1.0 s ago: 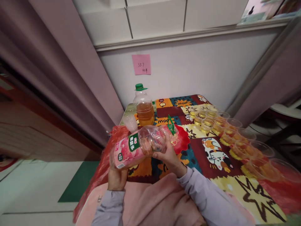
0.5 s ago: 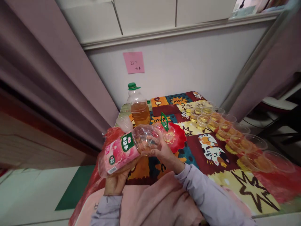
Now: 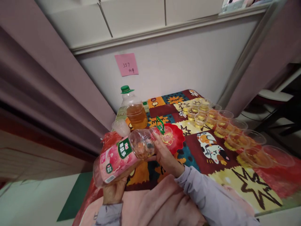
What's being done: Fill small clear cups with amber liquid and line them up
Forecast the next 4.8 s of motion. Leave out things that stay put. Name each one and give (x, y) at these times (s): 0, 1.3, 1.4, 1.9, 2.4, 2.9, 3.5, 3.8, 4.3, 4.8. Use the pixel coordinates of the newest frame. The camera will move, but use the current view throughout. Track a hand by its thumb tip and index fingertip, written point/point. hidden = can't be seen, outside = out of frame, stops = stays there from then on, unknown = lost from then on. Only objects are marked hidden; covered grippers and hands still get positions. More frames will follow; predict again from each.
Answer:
right hand: (154, 139)/(151, 131) (157, 137)/(149, 135) stops

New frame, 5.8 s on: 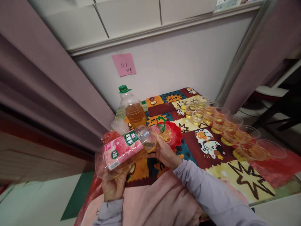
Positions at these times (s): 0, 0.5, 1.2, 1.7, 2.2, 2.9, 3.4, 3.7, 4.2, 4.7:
small clear plastic cup: (166, 132) (166, 132) (166, 132) (166, 132) (166, 132) (166, 132) (164, 133) (164, 132) (163, 133) (184, 120)
left hand: (107, 167)/(106, 154) (105, 166)/(107, 152) (106, 166)/(109, 154) (111, 164)/(114, 154) unknown
right hand: (155, 133)/(146, 134) (154, 133)/(146, 134) (154, 134)/(147, 134) (154, 136)/(150, 132) (151, 140)/(152, 131) (149, 146)/(152, 134) (165, 133)/(167, 122) (162, 134)/(166, 122) (161, 133)/(165, 122) (181, 124)/(183, 108)

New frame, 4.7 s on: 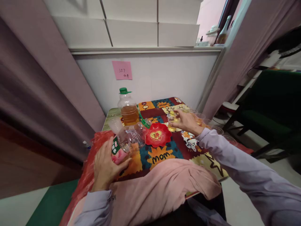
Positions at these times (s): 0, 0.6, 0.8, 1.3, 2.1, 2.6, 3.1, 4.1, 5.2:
clear plastic bottle with pink label: (128, 140) (127, 140) (127, 140) (129, 141) (130, 147) (124, 154) (125, 155) (124, 144) (126, 142)
small clear plastic cup: (174, 120) (189, 128) stops
small clear plastic cup: hidden hidden hidden hidden hidden (117, 128) (118, 127) (157, 133) (155, 133)
left hand: (128, 155)/(112, 137) (127, 155)/(111, 137) (127, 155)/(111, 138) (128, 156)/(112, 138) (129, 165)/(106, 148) (125, 171)/(98, 156) (128, 172)/(97, 157) (126, 160)/(106, 144) (125, 159)/(108, 141)
right hand: (171, 124)/(172, 112) (187, 128)/(188, 117) (187, 127)/(188, 117) (187, 127)/(189, 118) (137, 127)/(133, 125) (120, 129)/(116, 127) (120, 128)/(122, 129) (159, 133)/(159, 135) (155, 134)/(156, 124)

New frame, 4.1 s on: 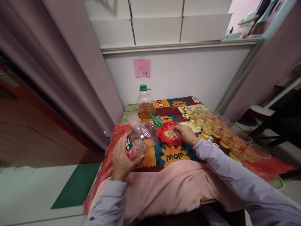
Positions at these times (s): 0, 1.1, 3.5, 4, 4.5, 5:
left hand: (142, 152)/(126, 135) (141, 150)/(128, 133) (122, 147)/(123, 141) (121, 147)/(123, 143) stops
right hand: (174, 131)/(173, 132) (170, 132)/(171, 122) (164, 126)/(157, 124) (164, 127)/(158, 125) (164, 126)/(156, 125) (164, 127)/(157, 127)

